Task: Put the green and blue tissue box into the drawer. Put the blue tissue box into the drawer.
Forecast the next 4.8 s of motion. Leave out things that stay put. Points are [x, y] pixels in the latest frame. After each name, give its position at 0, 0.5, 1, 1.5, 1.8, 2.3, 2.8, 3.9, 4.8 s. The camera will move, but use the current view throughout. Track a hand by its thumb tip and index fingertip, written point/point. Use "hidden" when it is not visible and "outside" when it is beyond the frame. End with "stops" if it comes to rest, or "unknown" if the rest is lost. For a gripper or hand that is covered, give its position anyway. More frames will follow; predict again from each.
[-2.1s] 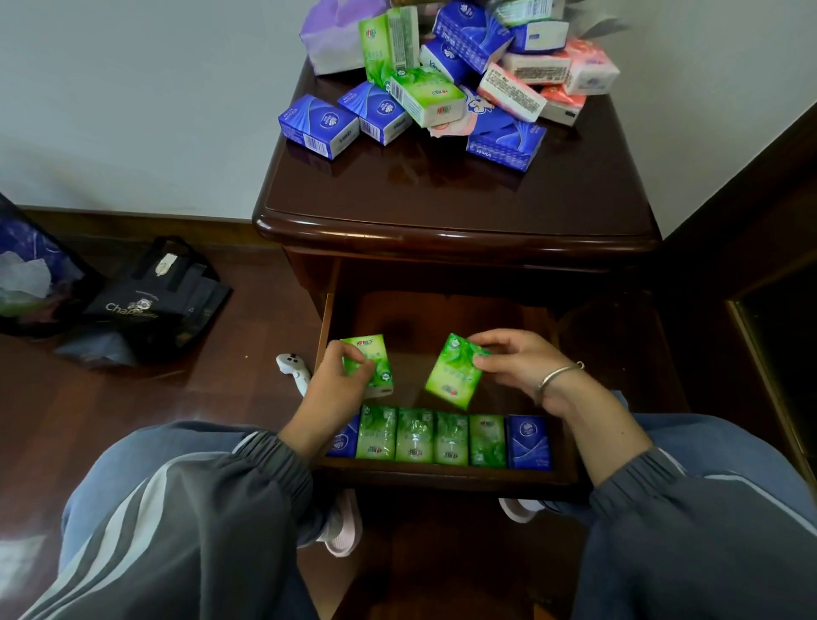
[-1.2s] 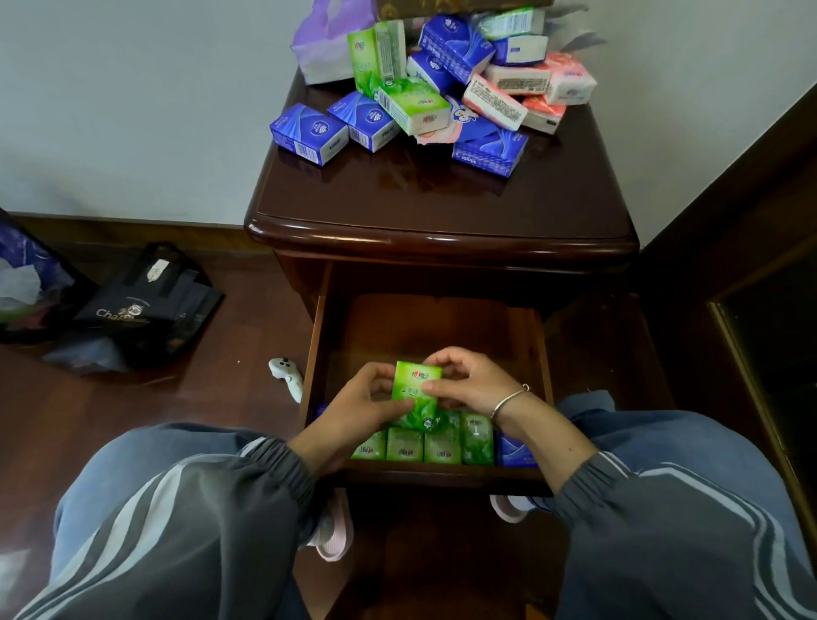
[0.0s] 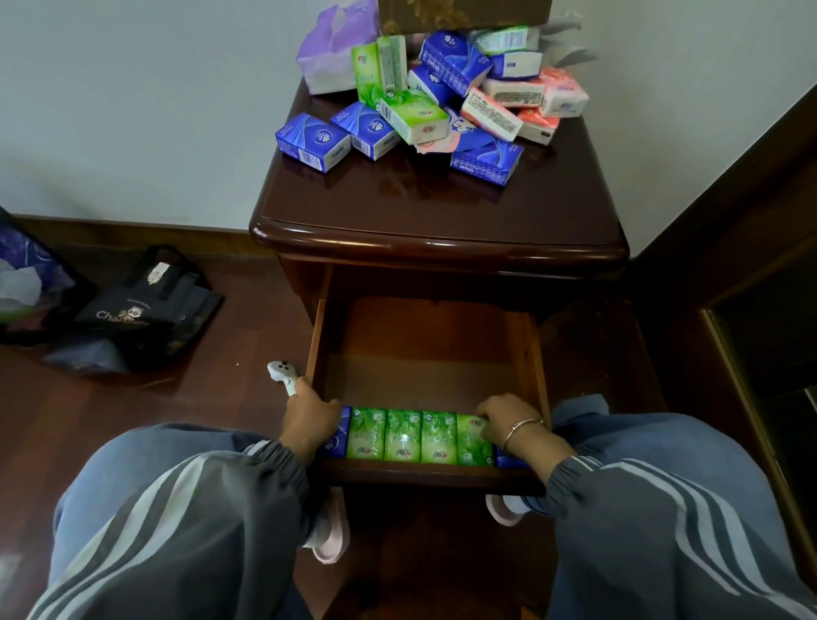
blue tissue pack: [313, 141] [313, 141] [313, 141] [313, 141] [327, 143] [326, 178] [326, 172] hidden [367, 197]
blue tissue pack: [366, 129] [366, 129] [366, 129] [366, 129] [366, 129] [369, 137] [371, 144] [372, 177] [363, 175]
left hand: [332, 403]/[312, 388] [315, 396]/[314, 381] [255, 269]/[257, 250] [331, 167]/[290, 120] [360, 162]/[325, 112] [373, 150]/[356, 114] [355, 202]/[347, 139] [375, 210]/[368, 161] [373, 213]/[345, 161]
right hand: [484, 425]/[481, 420] [510, 355]/[507, 332] [590, 218]/[624, 196] [537, 211]/[564, 186] [543, 217]/[565, 189] [547, 220]/[562, 193] stops

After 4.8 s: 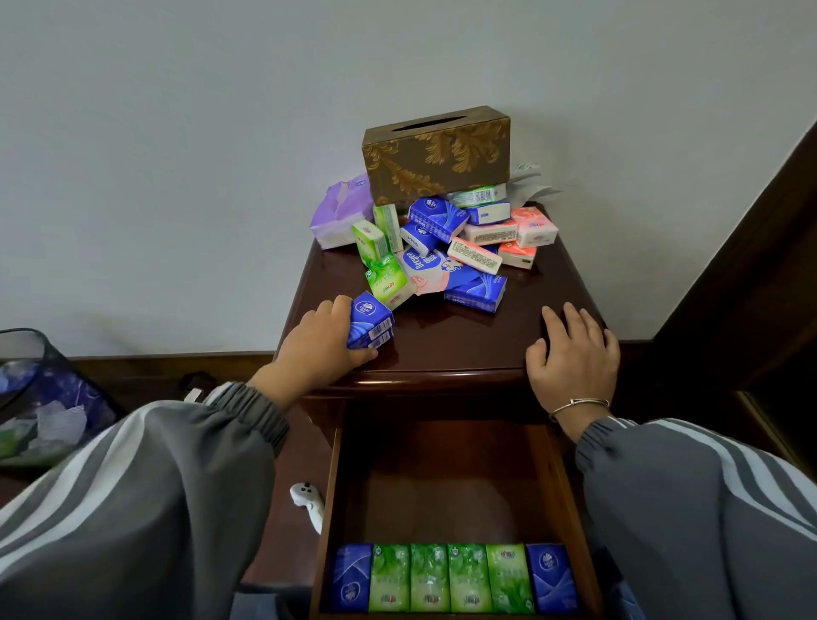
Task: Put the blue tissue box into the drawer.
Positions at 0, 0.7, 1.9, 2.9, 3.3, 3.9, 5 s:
blue tissue pack: [371, 335] hidden hidden hidden hidden hidden [336, 483]
blue tissue pack: [366, 320] [344, 315] [344, 314] [346, 313] [344, 313] [343, 311] [308, 483]
blue tissue pack: [475, 289] [466, 288] [456, 316] [455, 317] [448, 324] [448, 313] [504, 499]
blue tissue pack: [438, 217] [438, 217] [438, 217] [429, 215] [453, 304] [458, 301] [507, 493]
left hand: [377, 352]/[350, 309] [358, 334]/[319, 311] [359, 324]/[317, 312] [359, 322]/[321, 308] [360, 320]/[321, 309] [357, 327]/[313, 317] [338, 477]/[320, 490]
right hand: [542, 342]/[551, 313] [471, 276]/[481, 249] [462, 341]/[467, 317] [422, 225]/[449, 197] [438, 318]/[466, 276] [447, 325]/[479, 296] [492, 512]/[531, 471]

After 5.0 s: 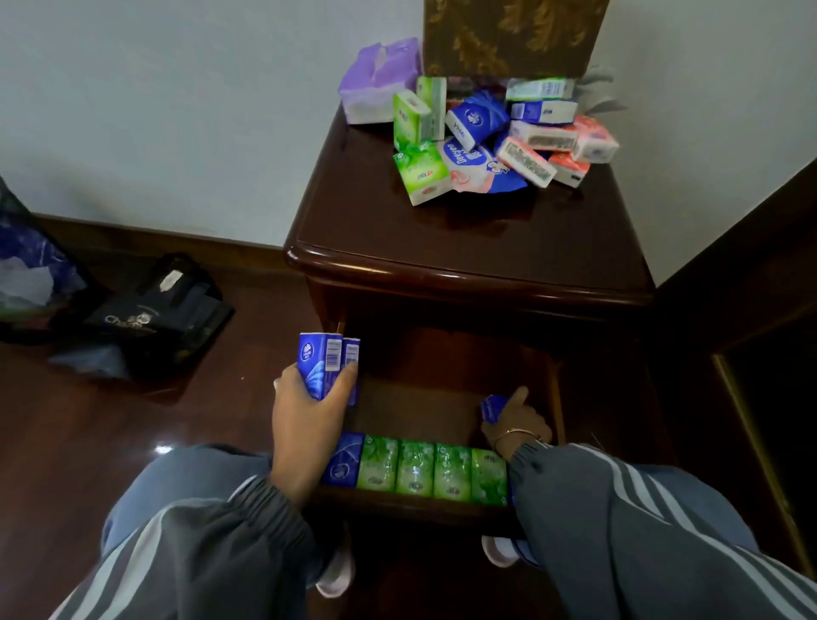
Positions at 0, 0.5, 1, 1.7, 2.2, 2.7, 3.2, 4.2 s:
blue tissue pack: [319, 364] [323, 360] [332, 368] [384, 381] [391, 390] [380, 384] [372, 398] hidden
blue tissue pack: [493, 413] [491, 433] [501, 438] [502, 430] stops
blue tissue pack: [497, 408] [497, 427] [509, 431] [523, 429] stops
left hand: [350, 364]/[329, 374] [352, 361]/[332, 372] [357, 372]/[331, 386] [396, 392]/[360, 382] [398, 403]/[370, 352] [381, 413]/[392, 375] [345, 413]/[383, 380] [384, 404]/[381, 380]
right hand: [480, 422]/[523, 392] [472, 428]/[471, 410] [486, 404]/[486, 383] [549, 412]/[549, 407] [550, 413]/[553, 408] [551, 419]/[557, 407] [549, 419]/[556, 408] [546, 391]/[555, 370]

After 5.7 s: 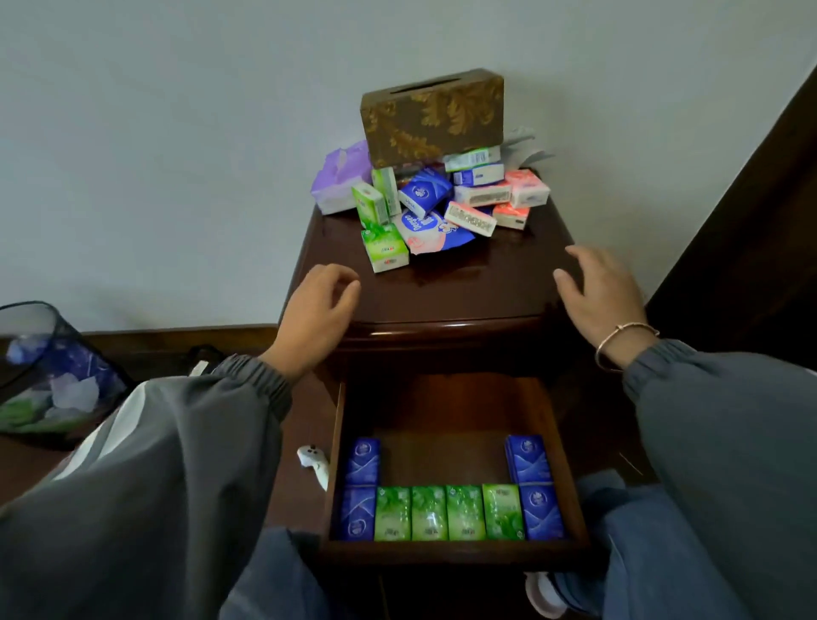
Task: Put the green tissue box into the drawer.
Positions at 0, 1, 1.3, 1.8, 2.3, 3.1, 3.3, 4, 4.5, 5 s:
green tissue pack: [370, 205] [363, 189] [387, 223] [360, 246] [351, 246] [326, 247] [326, 247] [325, 248] [264, 284] [270, 189]
green tissue pack: [384, 247] [384, 247] [401, 258] [370, 257] [360, 255] hidden hidden hidden [282, 262] [288, 181]
green tissue pack: [386, 189] [386, 189] [386, 189] [386, 189] [381, 187] [373, 197] [378, 238] [373, 249] stops
brown and gold tissue box: [433, 119] [433, 119] [433, 119] [433, 119] [433, 119] [433, 119] [433, 119] [331, 157] [300, 198] [318, 234]
left hand: [355, 283]/[357, 277] [384, 194]/[351, 193] [414, 238]/[362, 223] [377, 271]/[339, 249] [367, 265]/[336, 246] [345, 251]/[314, 240] [346, 252]/[314, 241] [347, 252]/[314, 237] [298, 273]/[248, 255] [305, 191]/[270, 180]
right hand: [561, 271]/[571, 250] [533, 283]/[547, 258] [532, 283]/[545, 256] [536, 282]/[547, 258] [380, 199]/[396, 197] [374, 196]/[392, 201] [385, 234]/[406, 232] [368, 194]/[340, 156] [367, 224]/[332, 207] [386, 218]/[340, 200]

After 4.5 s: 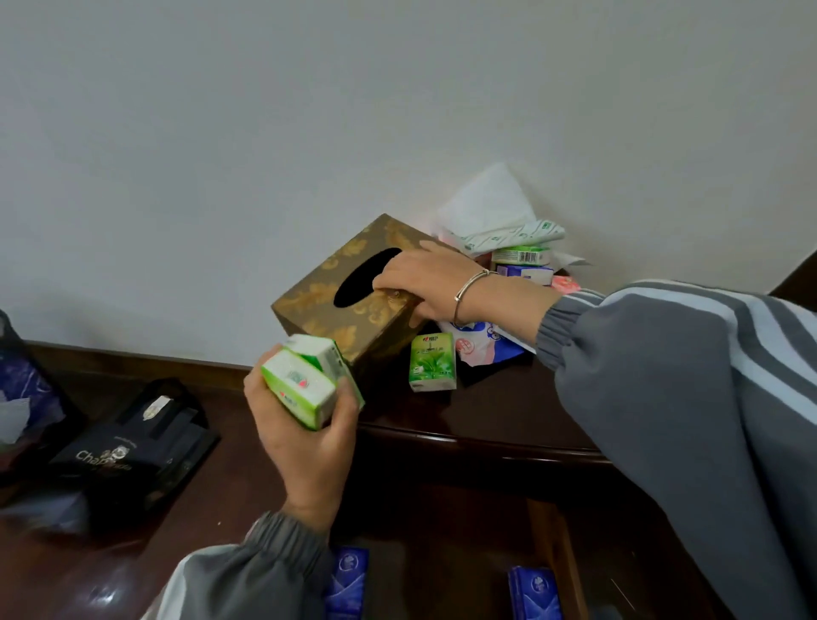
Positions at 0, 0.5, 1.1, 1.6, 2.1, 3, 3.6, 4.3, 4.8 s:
green tissue pack: [297, 387] [322, 270] [347, 278] [338, 280] [459, 341] [430, 359] [442, 418] [403, 610] [351, 569]
green tissue pack: [325, 364] [348, 268] [361, 278] [373, 286] [496, 340] [458, 356] [476, 414] [435, 611] [379, 567]
green tissue pack: [433, 360] [433, 360] [426, 361] [481, 356] [561, 368] [497, 371] [530, 444] outside [501, 590]
green tissue pack: [521, 256] [521, 256] [521, 256] [521, 256] [521, 256] [518, 255] [577, 418] outside [504, 568]
brown and gold tissue box: [360, 291] [367, 333] [356, 336] stops
left hand: [339, 376]/[285, 349] [362, 279]/[322, 258] [373, 291]/[324, 257] [381, 287]/[339, 258] [538, 358]/[515, 329] [488, 376]/[452, 343] [515, 439]/[487, 399] outside/[468, 599] [404, 585]/[372, 559]
right hand: [410, 314]/[375, 288] [431, 311]/[385, 283] [408, 347]/[423, 324] [482, 354]/[491, 323] [549, 384]/[535, 328] [511, 256]/[536, 247] [565, 429]/[588, 386] outside/[468, 596] [490, 564]/[504, 557]

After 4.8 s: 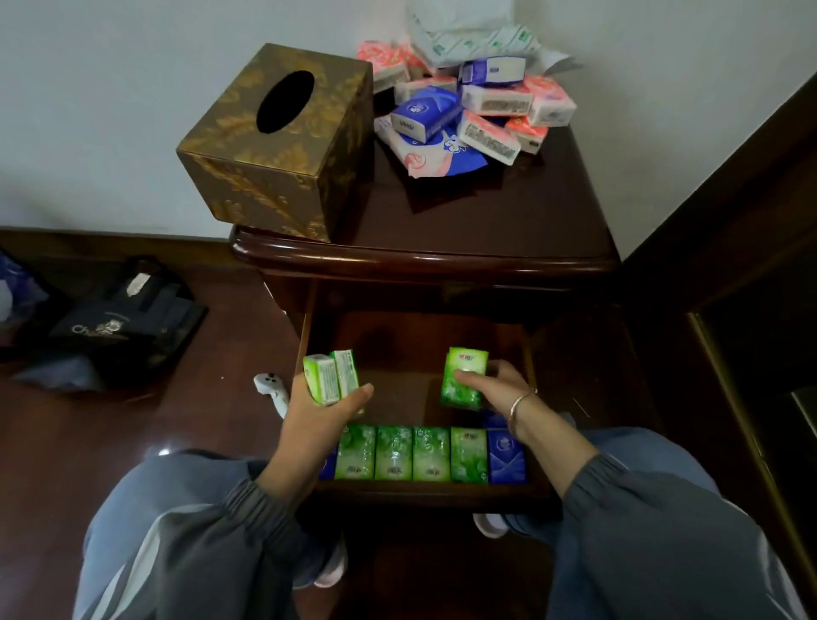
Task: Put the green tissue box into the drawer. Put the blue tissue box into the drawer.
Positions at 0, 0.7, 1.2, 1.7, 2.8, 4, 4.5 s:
green tissue pack: [320, 380] [326, 382] [324, 385] [371, 377] [372, 401] [368, 400] [362, 400]
green tissue pack: [346, 377] [349, 378] [348, 381] [387, 382] hidden hidden hidden
green tissue pack: [460, 390] [449, 405] hidden hidden hidden hidden hidden
green tissue pack: [465, 376] [458, 403] stops
left hand: [368, 387]/[341, 374] [371, 387]/[344, 375] [369, 392]/[339, 376] [397, 395]/[359, 382] [397, 381]/[387, 365] [382, 393]/[377, 368] [404, 347]/[413, 321]
right hand: [453, 374]/[467, 370] [449, 401]/[439, 368] [441, 411]/[432, 400] [487, 374]/[499, 328] [508, 384]/[537, 338] [506, 386]/[535, 339] [532, 332]/[535, 306]

